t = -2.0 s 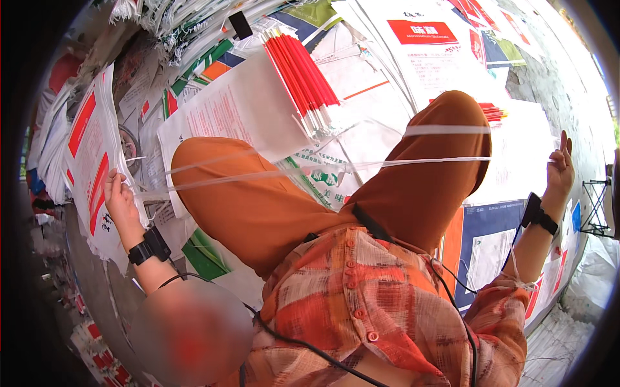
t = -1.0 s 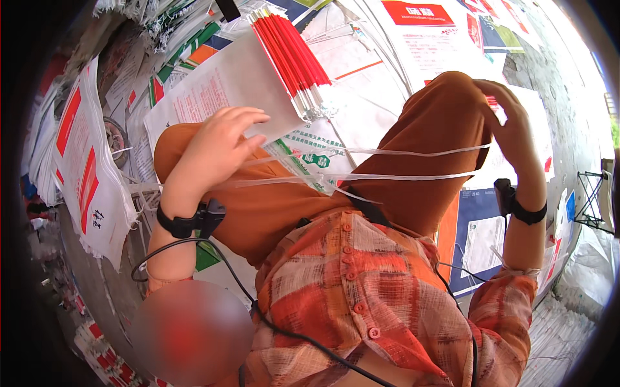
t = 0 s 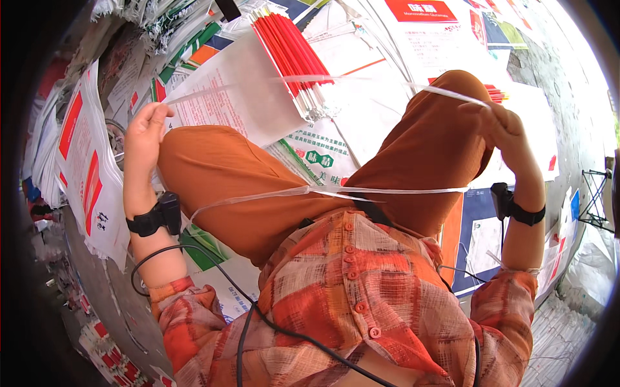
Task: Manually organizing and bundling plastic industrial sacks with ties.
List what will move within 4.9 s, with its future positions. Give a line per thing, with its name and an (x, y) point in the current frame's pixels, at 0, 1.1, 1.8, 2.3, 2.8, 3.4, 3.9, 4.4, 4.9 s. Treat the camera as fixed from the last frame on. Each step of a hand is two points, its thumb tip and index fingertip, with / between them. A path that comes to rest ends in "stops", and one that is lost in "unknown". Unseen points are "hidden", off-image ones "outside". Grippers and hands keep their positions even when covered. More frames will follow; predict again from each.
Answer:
white plastic tie strip: (320, 78) (354, 169) (355, 136) (349, 133) (349, 153) (357, 146) (353, 141) stops
left hand: (162, 105)/(171, 114) (342, 175)/(339, 172) (337, 143)/(349, 142) (346, 139)/(350, 136) (346, 152)/(348, 156) (350, 151)/(350, 147) (345, 139)/(348, 139) stops
right hand: (482, 111)/(466, 113) (368, 187)/(360, 174) (368, 137)/(376, 136) (356, 144)/(359, 133) (361, 163)/(362, 159) (363, 152)/(364, 146) (363, 145)/(368, 140) (359, 144)/(367, 134) (360, 148)/(363, 134)

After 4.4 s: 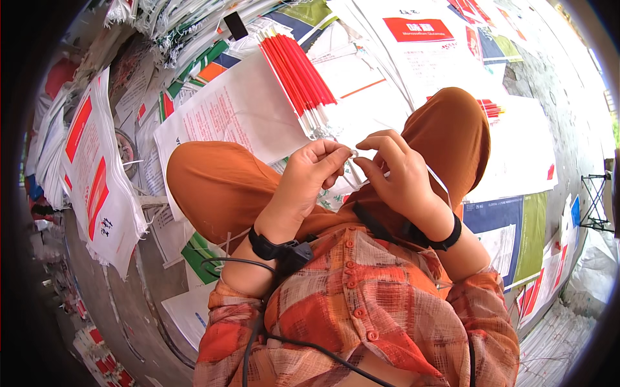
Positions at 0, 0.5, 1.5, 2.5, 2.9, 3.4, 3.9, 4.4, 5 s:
white plastic tie strip: (354, 154) (355, 154) (336, 175) (248, 152) (268, 185) (171, 223) (153, 116) hidden hidden
left hand: (344, 149)/(346, 153) (345, 152)/(347, 155) (237, 213)/(252, 224) (179, 181)/(197, 177) (136, 262)/(132, 258) (118, 282)/(104, 256) (96, 174)/(111, 170) (189, 159)/(189, 160) (226, 143)/(226, 141)
right hand: (361, 160)/(367, 150) (361, 164)/(364, 150) (437, 134)/(437, 144) (324, 159)/(337, 141) (486, 102)/(486, 123) (223, 127)/(246, 130) (227, 93)/(237, 104) (310, 197)/(301, 194) (368, 151)/(370, 150)

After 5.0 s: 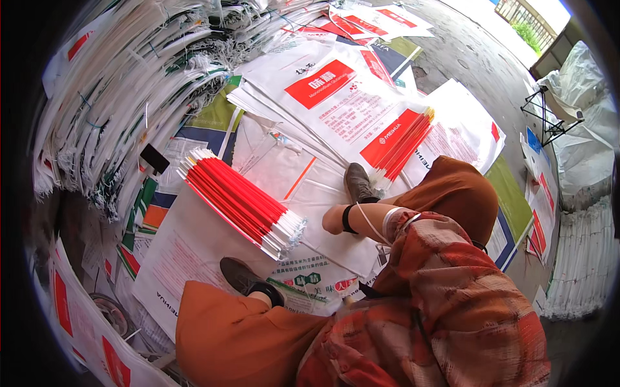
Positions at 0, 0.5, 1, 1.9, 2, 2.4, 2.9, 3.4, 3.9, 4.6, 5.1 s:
white plastic tie strip: hidden (323, 224) (318, 208) (282, 187) (275, 176) (264, 177) (263, 175) (263, 172) stops
stack of red and white plastic sacks: (225, 218) (225, 218) (225, 218) (225, 218) (225, 218) (225, 218) (227, 216) (209, 230) (208, 241) (211, 236) (214, 233)
left hand: (207, 285)/(204, 280) (179, 303)/(173, 290) (167, 293)/(162, 279) (221, 275)/(223, 270) (223, 274)/(226, 269) (229, 258)/(233, 255) (233, 233)/(233, 230) (200, 247)/(201, 243) (204, 272)/(201, 262) (213, 262)/(210, 251) (229, 242)/(229, 232)
right hand: (334, 230)/(335, 227) (338, 203)/(336, 201) (331, 159)/(329, 158) (234, 134)/(220, 125) (246, 144)/(245, 138) (317, 204)/(322, 203) (272, 196)/(276, 191) (230, 237)/(235, 231) (225, 286)/(219, 279) (241, 242)/(249, 234) (252, 255)/(252, 252)

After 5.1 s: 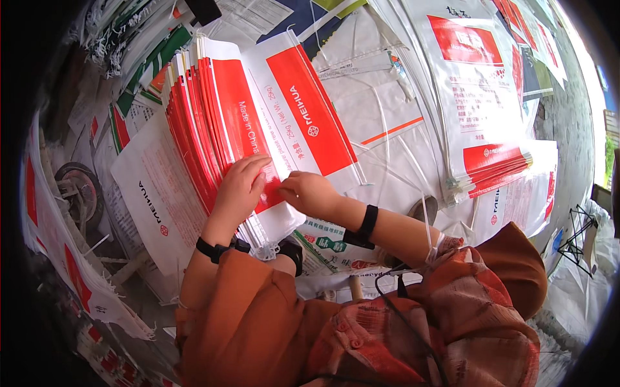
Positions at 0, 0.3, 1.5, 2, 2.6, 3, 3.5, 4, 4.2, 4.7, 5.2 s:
white plastic tie strip: (386, 131) (386, 131) (330, 121) (308, 155) (287, 145) stops
stack of red and white plastic sacks: (242, 145) (242, 140) (220, 148) (222, 163) (216, 147) (223, 149) stops
left hand: (262, 174)/(266, 159) (264, 180)/(269, 167) (260, 177)/(265, 155) (255, 167)/(256, 141) (260, 169)/(234, 135) (246, 162)/(226, 138) (252, 147)/(238, 141) (247, 149)/(244, 155) (245, 149)/(241, 149) stops
right hand: (283, 197)/(284, 191) (335, 132)/(346, 118) (273, 23)/(272, 4) (335, 211)/(328, 211) (311, 194)/(309, 180) (274, 146)/(276, 124) (269, 159)/(262, 136) (280, 159)/(269, 143) (276, 160)/(267, 145) (269, 157)/(268, 147) (265, 158)/(262, 140)

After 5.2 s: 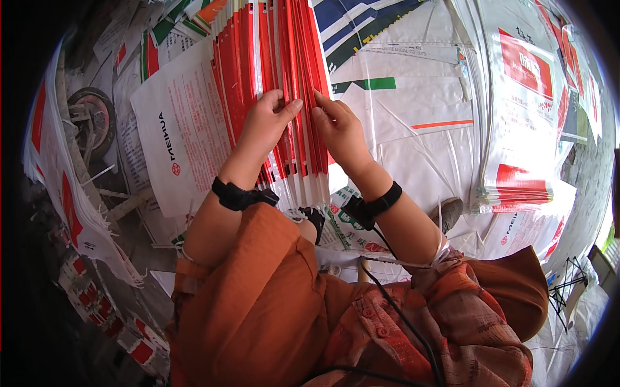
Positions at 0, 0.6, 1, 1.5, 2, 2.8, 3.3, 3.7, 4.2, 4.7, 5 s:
left hand: (298, 102)/(290, 97) (299, 99)/(288, 95) (298, 104)/(287, 94) (305, 114)/(301, 97) (311, 117)/(297, 97) (307, 114)/(299, 99) (308, 118)/(301, 100) (309, 120)/(303, 102) (315, 116)/(314, 99) (310, 120)/(306, 98) (317, 127)/(319, 100)
right hand: (315, 113)/(317, 94) (320, 113)/(319, 94) (320, 110)/(321, 92) (308, 114)/(319, 92) (322, 110)/(321, 93) (326, 109)/(322, 86) (326, 109)/(325, 84) (320, 110)/(319, 85) (318, 102)/(321, 88) (328, 106)/(326, 79) (332, 102)/(329, 79)

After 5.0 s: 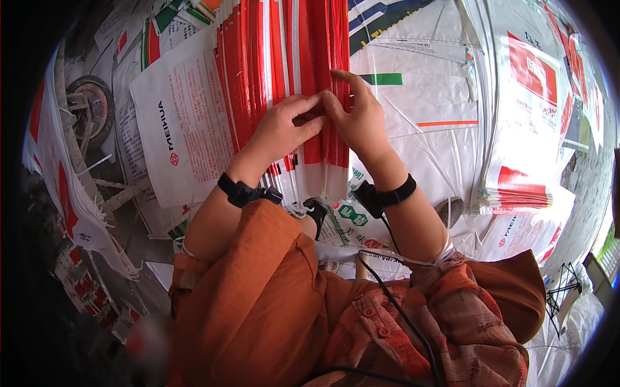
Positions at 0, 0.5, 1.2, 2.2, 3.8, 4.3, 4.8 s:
stack of red and white plastic sacks: (279, 97) (290, 89) (290, 94) (290, 98) stops
left hand: (321, 120)/(324, 93) (318, 121)/(326, 101) (311, 116)/(320, 96) (303, 111)/(293, 79) (307, 107)/(282, 83) (311, 109)/(304, 95) (325, 113)/(311, 96)
right hand: (338, 95)/(336, 71) (400, 99)/(411, 74) (322, 98)/(331, 92) (324, 104)/(325, 84) (322, 107)/(319, 97) (316, 103)/(328, 95) (329, 98)/(331, 86)

